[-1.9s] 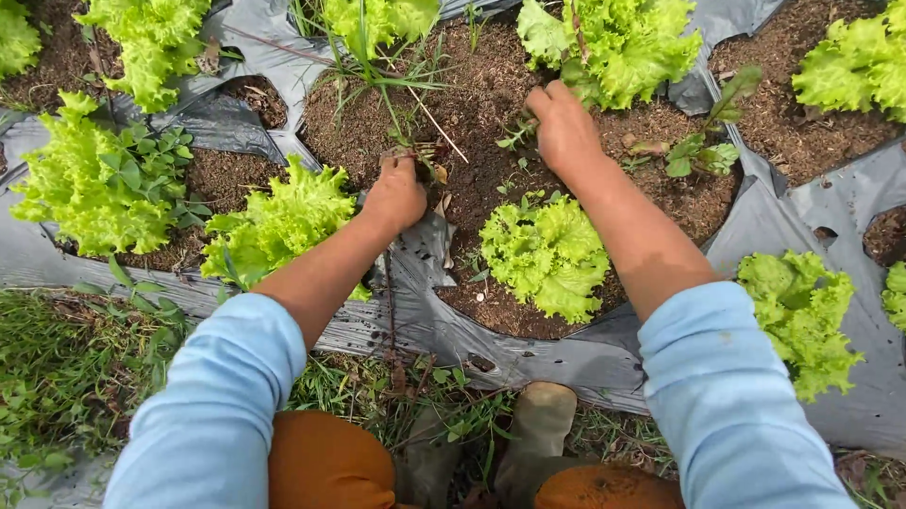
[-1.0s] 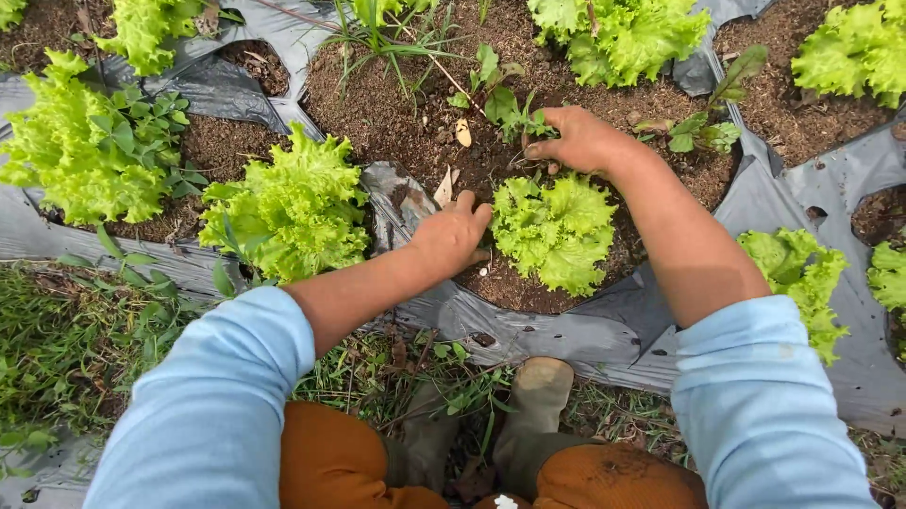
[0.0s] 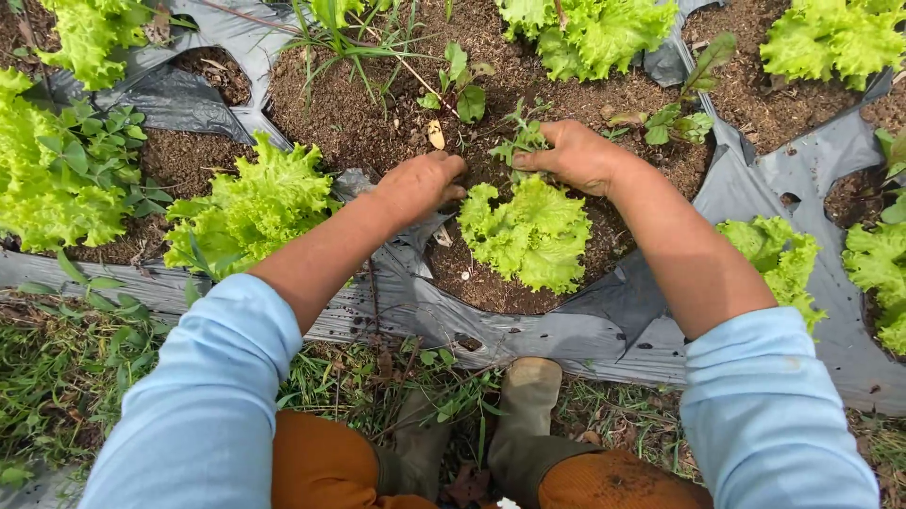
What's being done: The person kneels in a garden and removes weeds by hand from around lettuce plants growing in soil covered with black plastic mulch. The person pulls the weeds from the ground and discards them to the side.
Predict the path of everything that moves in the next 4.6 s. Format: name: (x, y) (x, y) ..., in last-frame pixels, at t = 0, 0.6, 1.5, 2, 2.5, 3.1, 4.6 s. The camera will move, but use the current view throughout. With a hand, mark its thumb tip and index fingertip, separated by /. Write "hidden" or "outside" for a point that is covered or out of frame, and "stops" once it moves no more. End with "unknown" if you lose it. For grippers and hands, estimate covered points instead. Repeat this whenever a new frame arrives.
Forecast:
small leafy weed bunch: (524, 136) (540, 101) (609, 173) hidden hidden hidden hidden
pale dry leaf: (442, 235) (442, 235) (500, 322) (528, 363) hidden hidden hidden
left hand: (460, 197)/(459, 181) (445, 143)/(453, 137) (400, 160)/(414, 160) (514, 335)/(505, 325) (479, 243)/(477, 239) (227, 411)/(244, 394) (393, 191)/(392, 134)
right hand: (530, 157)/(525, 142) (550, 127)/(545, 114) (625, 191)/(614, 178) (615, 380)/(618, 357) (609, 266)/(611, 261) (686, 353)/(689, 352) (446, 27)/(444, 21)

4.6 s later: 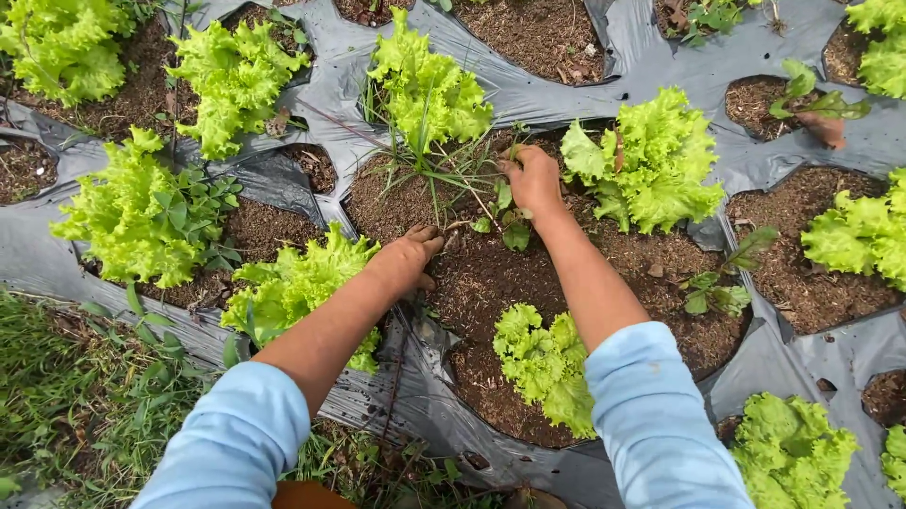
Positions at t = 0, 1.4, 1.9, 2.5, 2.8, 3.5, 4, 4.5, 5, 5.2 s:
grass clump with roots: (423, 167) (423, 167) (423, 167) (423, 167) (423, 167) (445, 168) (420, 192) (402, 162) (424, 167) (458, 173)
pale dry stalk: (478, 199) (478, 199) (478, 199) (478, 199) (478, 199) (476, 200) (466, 186) (465, 193) (499, 176) (501, 194)
small grass sprig: (511, 151) hidden hidden hidden (485, 150) (535, 167) stops
left hand: (430, 291)/(441, 240) (431, 290)/(444, 239) (431, 289)/(445, 239) (433, 291)/(444, 241) (431, 292)/(444, 241) (428, 183)/(428, 176) (420, 210)/(406, 211) (400, 173)/(400, 166) (418, 184)/(410, 172) (444, 195)/(442, 181)
right hand: (508, 168)/(507, 163) (559, 146)/(557, 144) (525, 137)/(526, 132) (488, 177)/(484, 159) (486, 164)/(487, 158) (531, 181)/(537, 187) stops

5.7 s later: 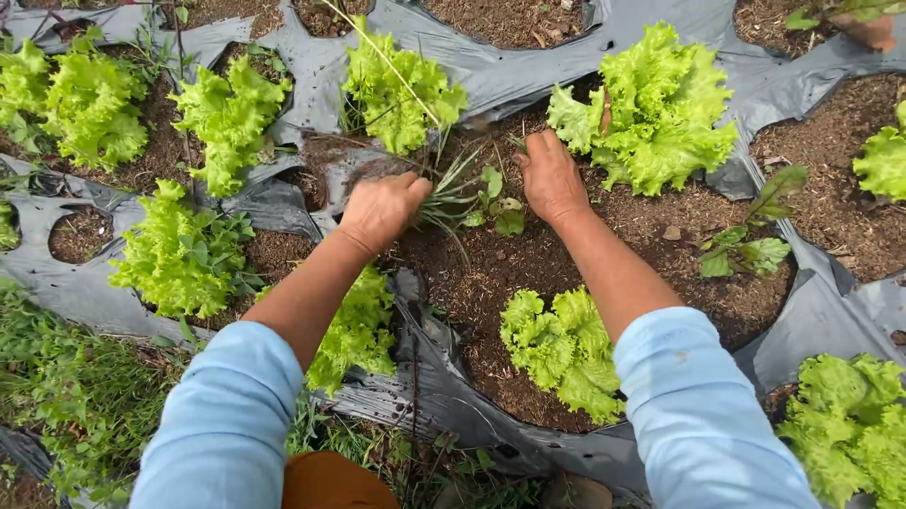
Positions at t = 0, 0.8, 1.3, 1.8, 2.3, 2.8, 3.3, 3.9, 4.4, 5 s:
grass clump with roots: (430, 197) (375, 84) (493, 161) (483, 140) (183, 199) (213, 277) (29, 257) outside outside (226, 458)
small grass sprig: (518, 141) (516, 143) hidden hidden hidden (574, 189) (560, 214) (513, 242) (371, 322) hidden
left hand: (412, 189)/(415, 175) (396, 83)/(405, 104) (494, 182)/(485, 164) (502, 160)/(502, 168) (211, 188)/(231, 200) (230, 253)/(240, 271) (46, 206)/(68, 225) outside outside outside/(239, 436)
right hand: (521, 152)/(523, 157) (526, 158)/(523, 158) (545, 167)/(536, 144) (547, 164)/(538, 138) (487, 171)/(497, 148) (581, 204)/(580, 194) (593, 231)/(567, 208) (531, 250)/(524, 243) (391, 339)/(374, 323) (275, 412)/(305, 400)

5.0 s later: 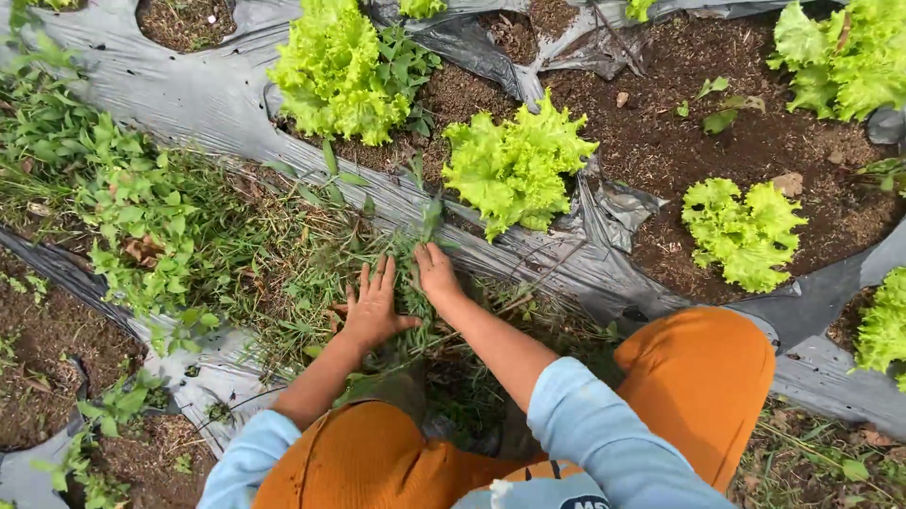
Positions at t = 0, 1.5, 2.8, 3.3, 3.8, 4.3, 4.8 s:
thin dark twig: (617, 38) (617, 38) hidden outside outside outside outside
left hand: (416, 330)/(394, 263) (343, 274)/(345, 267) outside outside outside outside outside
right hand: (419, 251)/(430, 249) (618, 165)/(646, 139) (609, 157)/(617, 149) (601, 167)/(624, 148) (611, 178)/(628, 151) (616, 181)/(622, 149) (638, 305)/(646, 303)

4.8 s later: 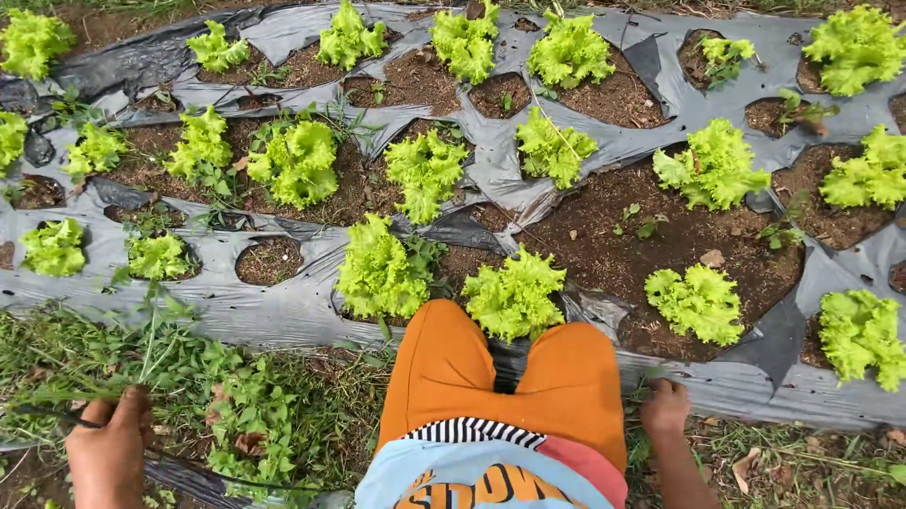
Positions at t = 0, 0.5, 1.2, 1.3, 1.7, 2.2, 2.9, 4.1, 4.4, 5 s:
left hand: (131, 386)/(137, 395) (319, 379)/(283, 369) (487, 198)/(487, 202) (488, 193)/(486, 196) (475, 216)/(467, 204) (481, 217)/(478, 228) (504, 210)/(499, 217) (496, 246)/(485, 235) (495, 236)/(483, 239) (486, 229)/(478, 234)
right hand: (647, 384)/(654, 380) (575, 273)/(576, 266) (691, 357)/(695, 352) (696, 367)/(706, 358) (564, 236)/(564, 223) (537, 209)/(541, 197) (572, 209)/(573, 211) (580, 198)/(586, 189) (578, 192)/(592, 169) (588, 179)/(593, 169)

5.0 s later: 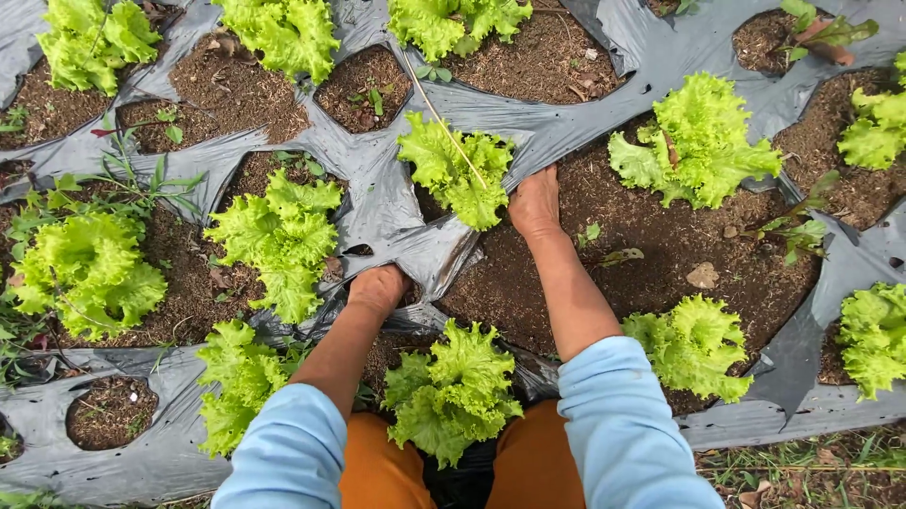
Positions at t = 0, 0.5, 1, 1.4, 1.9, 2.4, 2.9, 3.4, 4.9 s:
small weed scraps with thin roots: hidden (587, 193) (517, 193) (527, 202) (539, 195) (549, 188) (513, 228) (486, 273) hidden
left hand: (398, 280)/(390, 285) (398, 282)/(395, 285) (393, 282)/(391, 282) (392, 280)/(392, 284) (392, 279)/(390, 282) (394, 280)/(393, 283) (399, 277)/(397, 281) (386, 277)/(385, 286) (466, 366)/(470, 346)
right hand: (517, 201)/(522, 184) (580, 201)/(572, 205) (517, 198)/(528, 184) (529, 216)/(524, 213) (503, 214)/(514, 199) (557, 214)/(553, 204) (517, 238)/(516, 232) (494, 289)/(497, 285) (547, 341)/(555, 314)

